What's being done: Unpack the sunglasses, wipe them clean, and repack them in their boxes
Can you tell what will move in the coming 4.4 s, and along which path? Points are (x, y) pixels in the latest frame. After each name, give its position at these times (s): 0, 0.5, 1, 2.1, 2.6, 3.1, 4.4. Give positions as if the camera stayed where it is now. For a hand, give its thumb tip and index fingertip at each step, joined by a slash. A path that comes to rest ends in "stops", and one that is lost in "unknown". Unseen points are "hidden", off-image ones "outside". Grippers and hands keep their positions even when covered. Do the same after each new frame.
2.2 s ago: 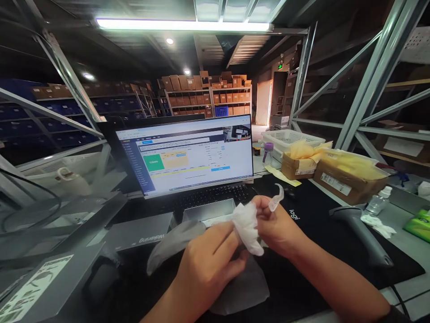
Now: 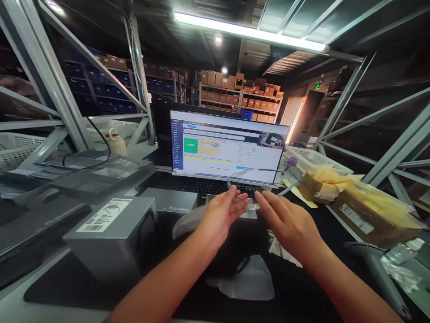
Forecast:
clear-lens glasses: (252, 182) (253, 188) (260, 200) (259, 188) (289, 199) (290, 204) (276, 219)
translucent white sleeve: (247, 281) (247, 281) (247, 281) (247, 281) (229, 281) (248, 272) (195, 217)
left hand: (233, 182)/(240, 191) (248, 214)/(249, 207) (238, 192)/(238, 198) (238, 191)/(234, 191) (286, 291)/(269, 275) (277, 287)/(261, 274) (206, 250)/(213, 248)
right hand: (270, 209)/(258, 198) (290, 187)/(283, 187) (280, 189)/(273, 191) (282, 199)/(275, 199) (309, 212)/(305, 210) (315, 215)/(309, 213) (292, 229)/(288, 222)

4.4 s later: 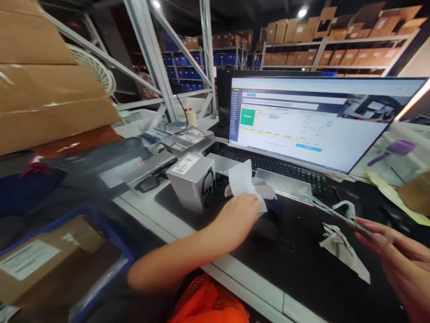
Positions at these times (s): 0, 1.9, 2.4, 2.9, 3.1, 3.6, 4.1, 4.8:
clear-lens glasses: (343, 215) (302, 221) (282, 192) (266, 196) (266, 207) (270, 211) (269, 208) (266, 204)
translucent white sleeve: (244, 184) (230, 185) (217, 178) (221, 178) (233, 180) (248, 201) (261, 184) (258, 183)
left hand: (251, 214)/(257, 215) (250, 205)/(257, 197) (246, 191)/(255, 171) (242, 188)/(248, 160) (246, 189)/(253, 165) (260, 203)/(260, 196) (274, 176)/(282, 175) (258, 201)/(256, 213)

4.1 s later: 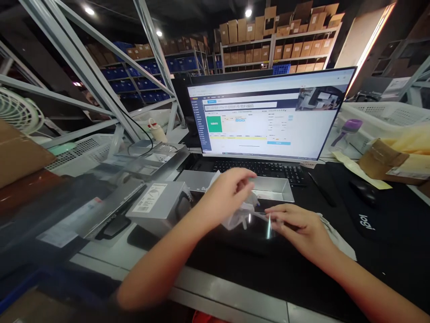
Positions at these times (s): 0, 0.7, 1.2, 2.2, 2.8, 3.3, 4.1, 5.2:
clear-lens glasses: (250, 223) (246, 218) (263, 222) (320, 175) (319, 197) (315, 207) (253, 239) (243, 223)
translucent white sleeve: (232, 208) (233, 199) (256, 219) (316, 171) (318, 193) (314, 204) (251, 239) (239, 221)
grey drawstring pouch: (248, 198) (248, 198) (246, 202) (242, 211) (230, 216) (229, 208) (215, 211) (264, 229)
black glasses case: hidden hidden hidden (245, 234) (245, 234) (245, 234) hidden (228, 241)
left hand: (247, 189)/(255, 184) (238, 217)/(239, 230) (273, 258)/(273, 265) (235, 221)/(239, 222) (218, 226)/(230, 219) (215, 216)/(224, 200) (226, 234)/(234, 203) (239, 271)/(237, 254)
right hand: (272, 222)/(264, 219) (258, 232)/(252, 232) (279, 224)/(271, 218) (322, 189)/(322, 172) (326, 206)/(326, 174) (323, 223)/(317, 192) (272, 246)/(253, 241) (259, 229)/(261, 237)

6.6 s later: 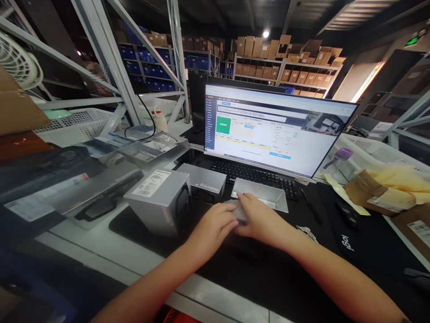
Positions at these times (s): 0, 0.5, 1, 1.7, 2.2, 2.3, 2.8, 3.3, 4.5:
translucent white sleeve: (236, 211) hidden hidden (237, 246) hidden hidden hidden (287, 203) (263, 218)
grey drawstring pouch: (239, 215) hidden hidden (238, 251) (266, 226) (270, 223) (297, 199) (289, 211) (264, 222)
black glasses case: (232, 235) (234, 234) (230, 257) (232, 266) (227, 274) (228, 275) (239, 260) (245, 266) (221, 240)
left hand: (235, 221)/(238, 226) (227, 247)/(230, 223) (229, 280)/(241, 279) (231, 281)/(219, 257) (228, 295)/(216, 278) (227, 297)/(218, 279) (226, 300)/(224, 275) (230, 314)/(231, 268) (204, 249)/(205, 230)

